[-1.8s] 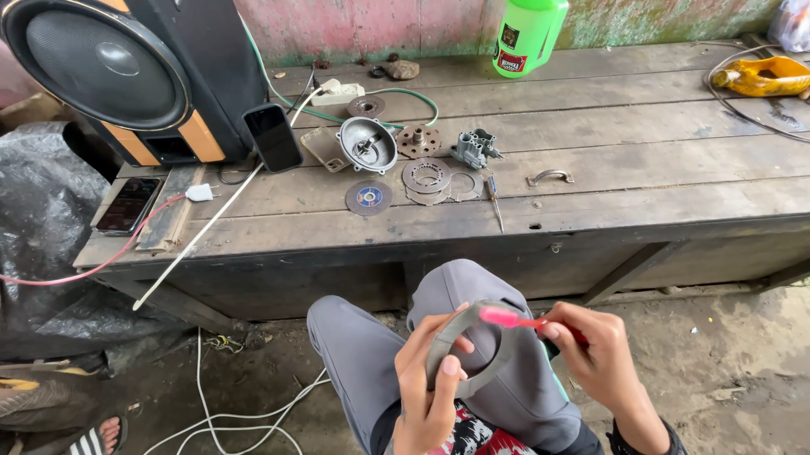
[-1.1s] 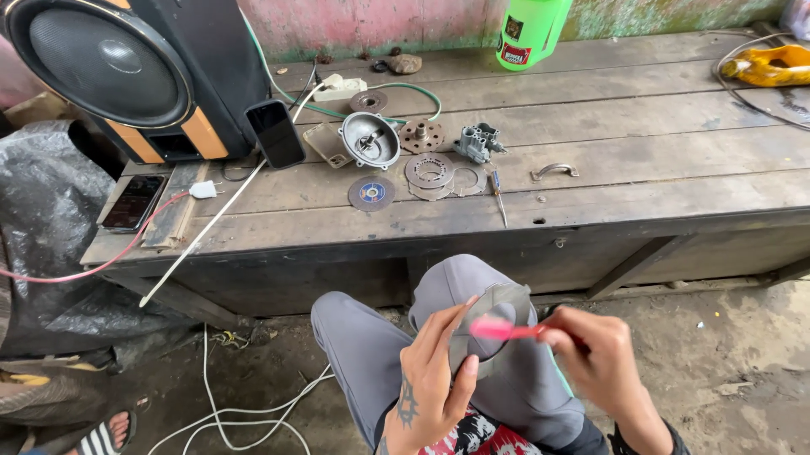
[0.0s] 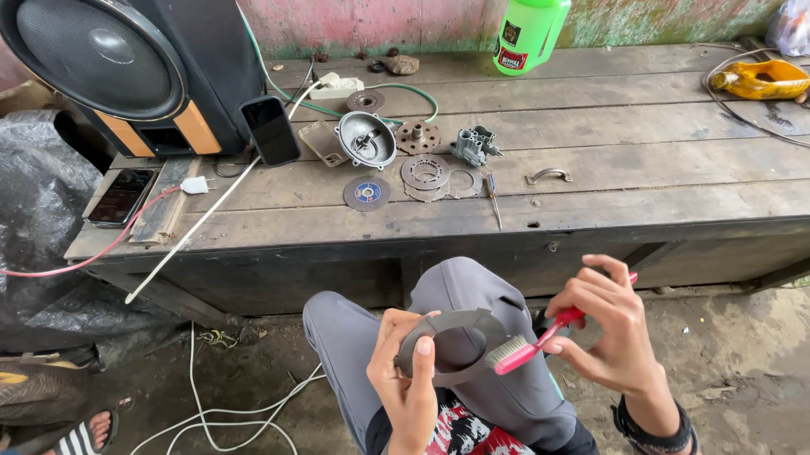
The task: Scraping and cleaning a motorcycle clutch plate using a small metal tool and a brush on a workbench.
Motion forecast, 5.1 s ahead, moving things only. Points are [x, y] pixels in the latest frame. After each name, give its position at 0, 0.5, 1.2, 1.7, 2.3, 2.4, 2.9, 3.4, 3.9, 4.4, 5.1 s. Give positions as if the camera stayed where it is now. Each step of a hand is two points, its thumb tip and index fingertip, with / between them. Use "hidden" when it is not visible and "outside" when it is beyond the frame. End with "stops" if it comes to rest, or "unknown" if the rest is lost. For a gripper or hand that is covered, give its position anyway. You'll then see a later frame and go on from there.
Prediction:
gray ring-shaped clutch plate: [452, 348] [461, 355] [466, 355] [468, 354] [465, 361] [466, 357] [461, 322] [464, 326] [465, 327] [471, 333] [474, 333]
red and pink toothbrush: [563, 320] [566, 305] [577, 303] [575, 280] [537, 321] [539, 323] [562, 303] [589, 290] [558, 295] [572, 268] [590, 246]
left hand: [429, 338]/[442, 329] [442, 353]/[437, 332] [445, 354]/[447, 335] [446, 353]/[448, 335] [457, 356]/[442, 330] [452, 356]/[435, 326] [432, 341]/[426, 310] [438, 346]/[429, 319] [444, 347]/[434, 322] [444, 346]/[439, 324] [446, 346]/[442, 325]
right hand: [536, 340]/[554, 328] [523, 335]/[560, 306] [532, 334]/[566, 307] [515, 323]/[555, 293] [500, 350]/[501, 330] [501, 339]/[511, 334] [575, 315]/[535, 308] [554, 304]/[566, 302] [521, 312]/[546, 304] [524, 302]/[556, 272] [539, 273]/[569, 250]

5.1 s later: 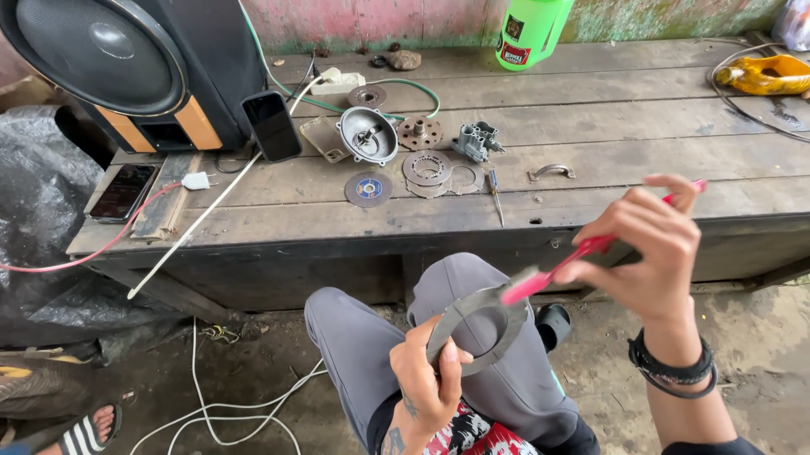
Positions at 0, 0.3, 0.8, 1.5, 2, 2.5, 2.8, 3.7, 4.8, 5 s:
gray ring-shaped clutch plate: [477, 331] [476, 330] [475, 335] [474, 341] [485, 312] [477, 321] [468, 338] stops
red and pink toothbrush: [595, 244] [591, 246] [549, 262] [530, 304] [562, 315] [585, 276] [550, 294] [564, 280] [547, 288] [582, 280]
left hand: [448, 344]/[445, 323] [448, 343]/[445, 324] [447, 344]/[448, 323] [450, 347]/[452, 326] [452, 336]/[442, 317] [440, 342]/[439, 321] [430, 343]/[439, 327] [441, 339]/[443, 321] stops
right hand: [543, 271]/[574, 248] [536, 282]/[572, 254] [499, 304]/[538, 267] [484, 331]/[498, 304] [526, 312]/[533, 315] [557, 273]/[561, 274] [500, 317]/[541, 303] [509, 302]/[550, 286] [494, 315]/[539, 294] [529, 304]/[571, 287]

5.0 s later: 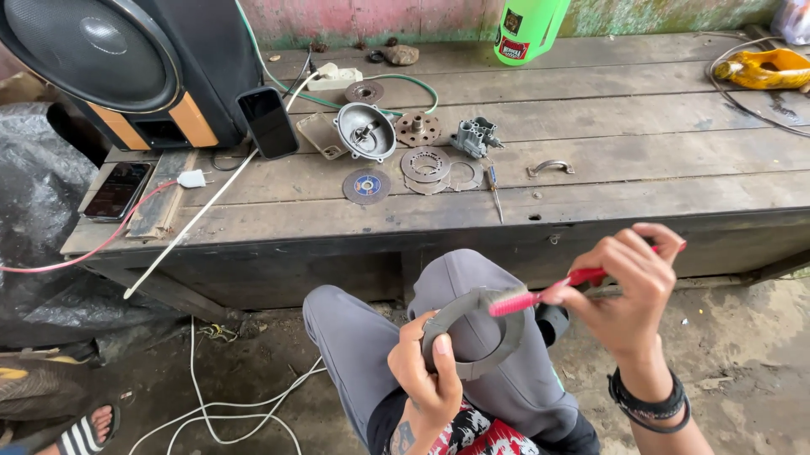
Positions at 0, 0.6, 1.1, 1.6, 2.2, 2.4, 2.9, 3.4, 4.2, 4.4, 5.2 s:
gray ring-shaped clutch plate: [472, 332] [471, 331] [473, 331] [472, 330] [479, 334] [475, 333] [447, 323] [451, 322] [450, 317] [447, 316] [438, 309]
red and pink toothbrush: [583, 276] [581, 280] [586, 286] [604, 277] [571, 296] [609, 277] [597, 295] [558, 328] [543, 336] [546, 332] [559, 287]
left hand: [442, 339]/[440, 318] [439, 339]/[439, 318] [440, 336]/[442, 317] [440, 336]/[441, 317] [446, 339]/[447, 320] [446, 340]/[445, 320] [411, 340]/[407, 316] [419, 342]/[415, 310] [426, 337]/[419, 313] [426, 336]/[419, 308] [417, 334]/[408, 305]
right hand: [529, 300]/[572, 283] [535, 304]/[574, 288] [543, 308]/[575, 289] [556, 298]/[589, 282] [534, 317]/[563, 298] [560, 293]/[594, 278] [595, 301]/[579, 295] [545, 338]/[548, 329] [542, 344]/[544, 336] [550, 334]/[548, 328] [549, 298]/[544, 288]

